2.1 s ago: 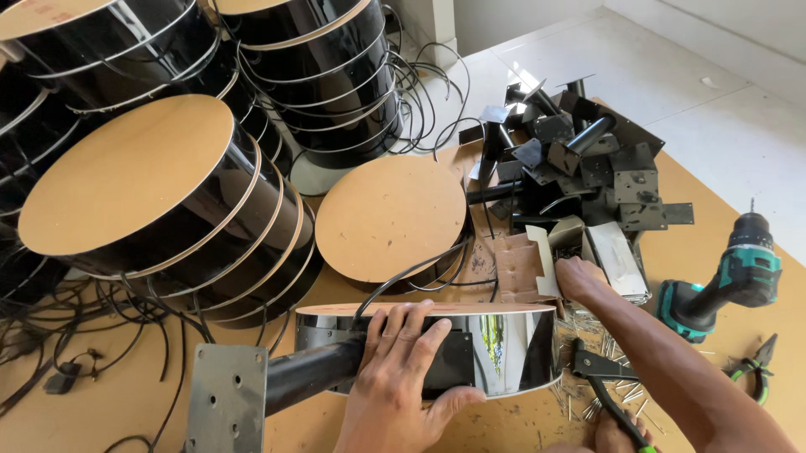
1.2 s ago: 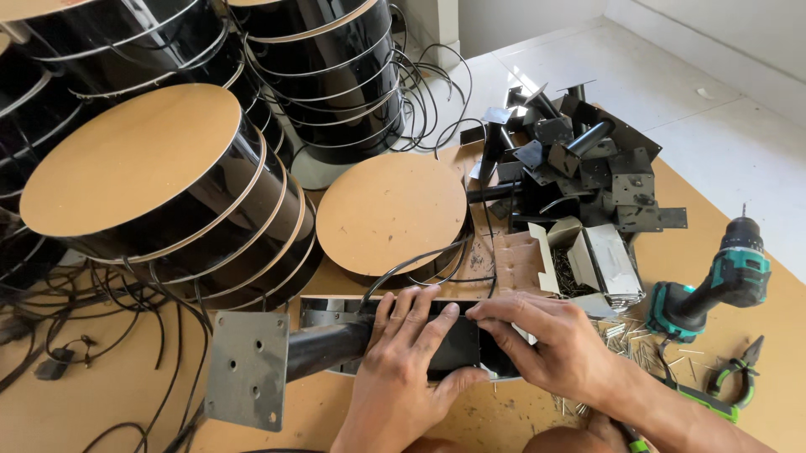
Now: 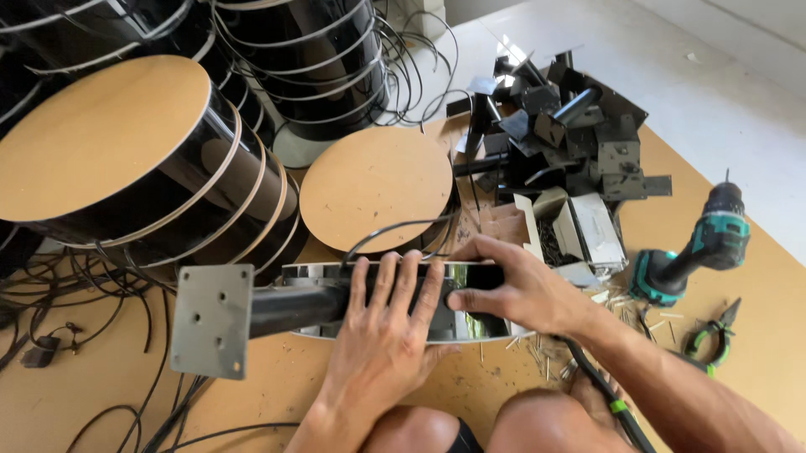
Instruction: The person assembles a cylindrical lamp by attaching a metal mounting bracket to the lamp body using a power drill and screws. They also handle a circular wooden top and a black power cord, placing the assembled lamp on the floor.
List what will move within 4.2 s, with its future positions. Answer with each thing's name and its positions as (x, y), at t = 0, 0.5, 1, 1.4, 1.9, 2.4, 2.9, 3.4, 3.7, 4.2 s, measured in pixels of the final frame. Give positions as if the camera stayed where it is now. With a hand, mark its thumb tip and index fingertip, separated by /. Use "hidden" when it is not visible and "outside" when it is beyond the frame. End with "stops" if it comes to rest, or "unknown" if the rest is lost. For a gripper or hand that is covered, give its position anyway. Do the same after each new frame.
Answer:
black cylindrical lamp body with metal mounting bracket: (403, 302) (416, 292) (414, 296) (410, 297) (399, 299) (398, 299) (397, 299) (393, 299) stops
black and green hand rivet gun: (604, 384) (604, 384) (617, 363) (617, 348) (647, 346) (632, 357) (615, 337) (589, 329) (584, 330) (596, 313)
right hand: (451, 300)/(450, 276) (465, 298)/(458, 257) (576, 387)/(608, 329) (600, 350)/(606, 335) (552, 324)/(591, 337) (522, 319)/(576, 333) (526, 322)/(569, 336) (501, 308)/(570, 311) (509, 321)/(535, 323) (534, 318)/(554, 316)

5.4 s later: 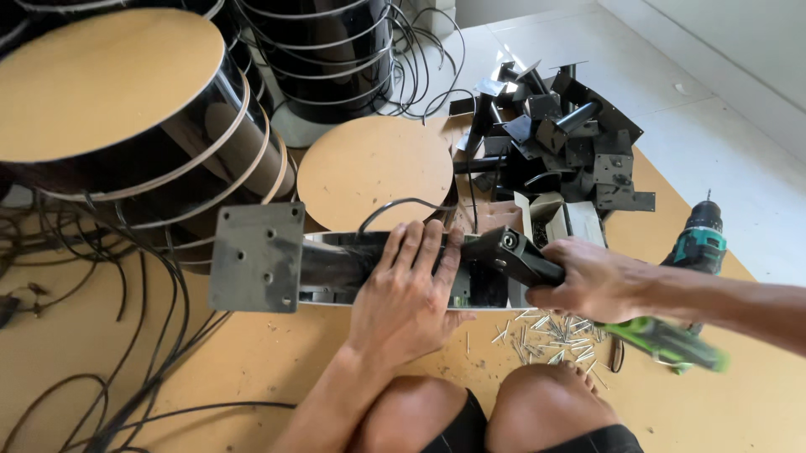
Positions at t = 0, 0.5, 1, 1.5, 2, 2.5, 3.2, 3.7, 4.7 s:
black cylindrical lamp body with metal mounting bracket: (408, 271) (410, 270) (411, 271) (423, 265) (438, 263) (436, 263) (436, 271) (425, 265) (412, 271)
black and green hand rivet gun: (592, 296) (603, 283) (614, 310) (698, 320) (698, 340) (608, 332) (601, 358) stops
teal and black cordless drill: (696, 248) (696, 248) (696, 248) (696, 248) (696, 248) (696, 248) (782, 265) (735, 256) (714, 295)
left hand: (484, 316)/(460, 229) (481, 315)/(461, 227) (479, 318)/(465, 230) (476, 304)/(460, 223) (469, 301)/(461, 226) (475, 305)/(456, 222) (472, 303)/(450, 221) (470, 301)/(443, 215) (473, 313)/(438, 229)
right hand: (531, 300)/(550, 302) (529, 288)/(547, 301) (536, 307)/(557, 312) (626, 331)/(626, 331) (618, 328)/(605, 314) (554, 329)/(573, 293) (650, 297)/(678, 302) (655, 256)/(680, 260) (666, 336)/(680, 272)

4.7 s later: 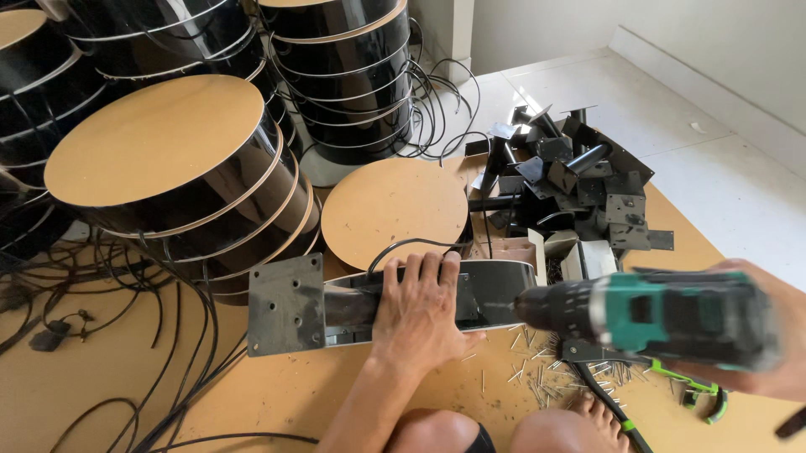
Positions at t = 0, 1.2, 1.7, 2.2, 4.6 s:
teal and black cordless drill: (661, 317) (584, 333) (587, 343) (592, 338) hidden
left hand: (484, 340)/(450, 260) (489, 351)/(466, 261) stops
right hand: (680, 370)/(690, 305) (650, 388)/(643, 377) (664, 392)/(636, 376) (661, 390)/(663, 377) unknown

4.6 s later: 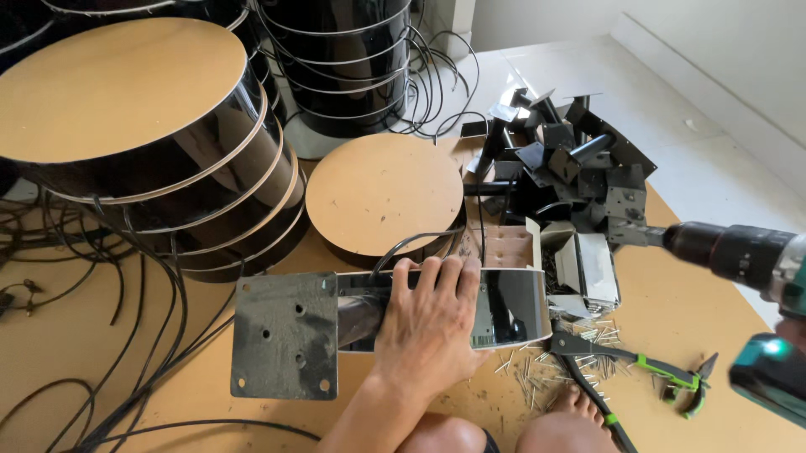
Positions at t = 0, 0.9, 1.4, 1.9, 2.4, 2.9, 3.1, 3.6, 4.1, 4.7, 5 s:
black and green hand rivet gun: (602, 369) (602, 369) (602, 369) (602, 369) (602, 369) (602, 369) (602, 369) (602, 369) (602, 369) (613, 378) (614, 381)
small metal rivet: hidden hidden hidden hidden (553, 301) (540, 307) (533, 309) (501, 322) hidden hidden hidden
left hand: (494, 355)/(471, 264) (511, 359)/(476, 265) (509, 356)/(475, 263) (496, 361)/(473, 260) (505, 353)/(473, 256) (500, 344)/(469, 256) (501, 347)/(471, 256) (505, 347)/(471, 255) (498, 353)/(470, 257) (500, 346)/(470, 254) (498, 345)/(467, 254)

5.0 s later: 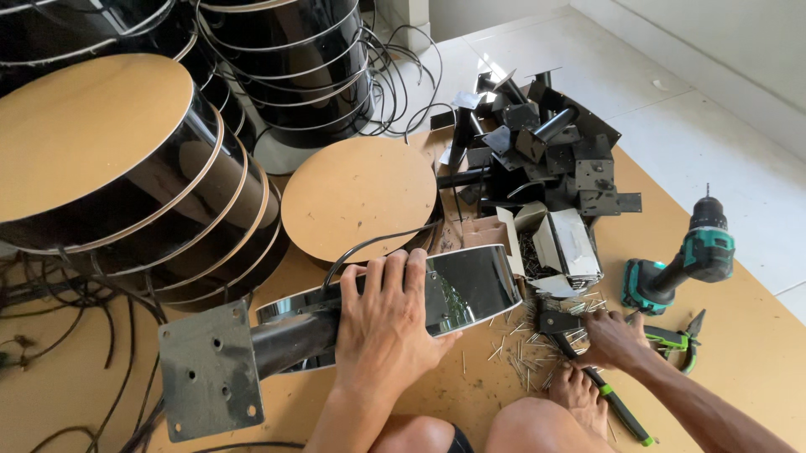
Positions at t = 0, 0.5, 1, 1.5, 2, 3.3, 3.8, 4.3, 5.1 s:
black and green hand rivet gun: (598, 351) (605, 344) (634, 356) (535, 405) (511, 408) (479, 426) (505, 382) (524, 409) (506, 402)
right hand: (569, 367)/(581, 317) (588, 356)/(593, 323) (588, 351)/(569, 310) (544, 351)/(573, 360) (539, 351)/(572, 361) (509, 355)/(557, 356) (520, 349)/(545, 347) (545, 366)/(551, 353) (528, 365)/(552, 357)

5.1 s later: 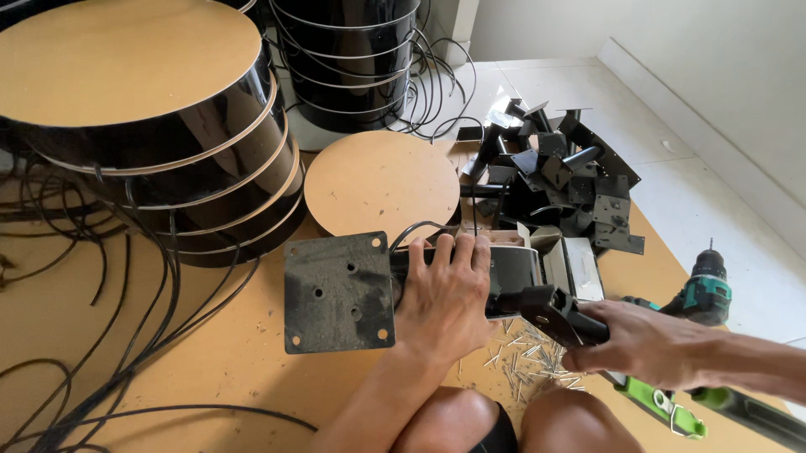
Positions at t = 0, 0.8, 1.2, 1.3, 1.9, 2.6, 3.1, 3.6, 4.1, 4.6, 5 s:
black cylindrical lamp body with metal mounting bracket: (441, 284) (441, 277) (440, 280) (439, 280) (438, 281) (440, 278) (433, 277) (440, 274) (435, 276) (426, 275) (441, 282)
black and green hand rivet gun: (636, 361) (648, 334) (633, 356) (631, 357) (639, 357) (655, 357) (652, 349) (652, 353) (644, 361) (657, 346) (632, 386)
left hand: (505, 326)/(482, 235) (506, 320)/(475, 229) (505, 322)/(477, 231) (504, 323)/(477, 231) (563, 333)/(559, 276) (561, 332)/(554, 285) (551, 322)/(542, 278) (517, 331)/(517, 231) (479, 314)/(466, 233) (463, 314)/(450, 236) (463, 315)/(466, 242)
right hand: (565, 365)/(586, 361) (582, 350)/(598, 348) (568, 359)/(586, 355) (569, 361)/(585, 356) (559, 350)/(576, 350) (622, 385)/(559, 324) (590, 363)/(573, 347) (591, 367)/(578, 347) (581, 369)/(589, 361) (648, 376)/(612, 347) (610, 383)/(624, 396)

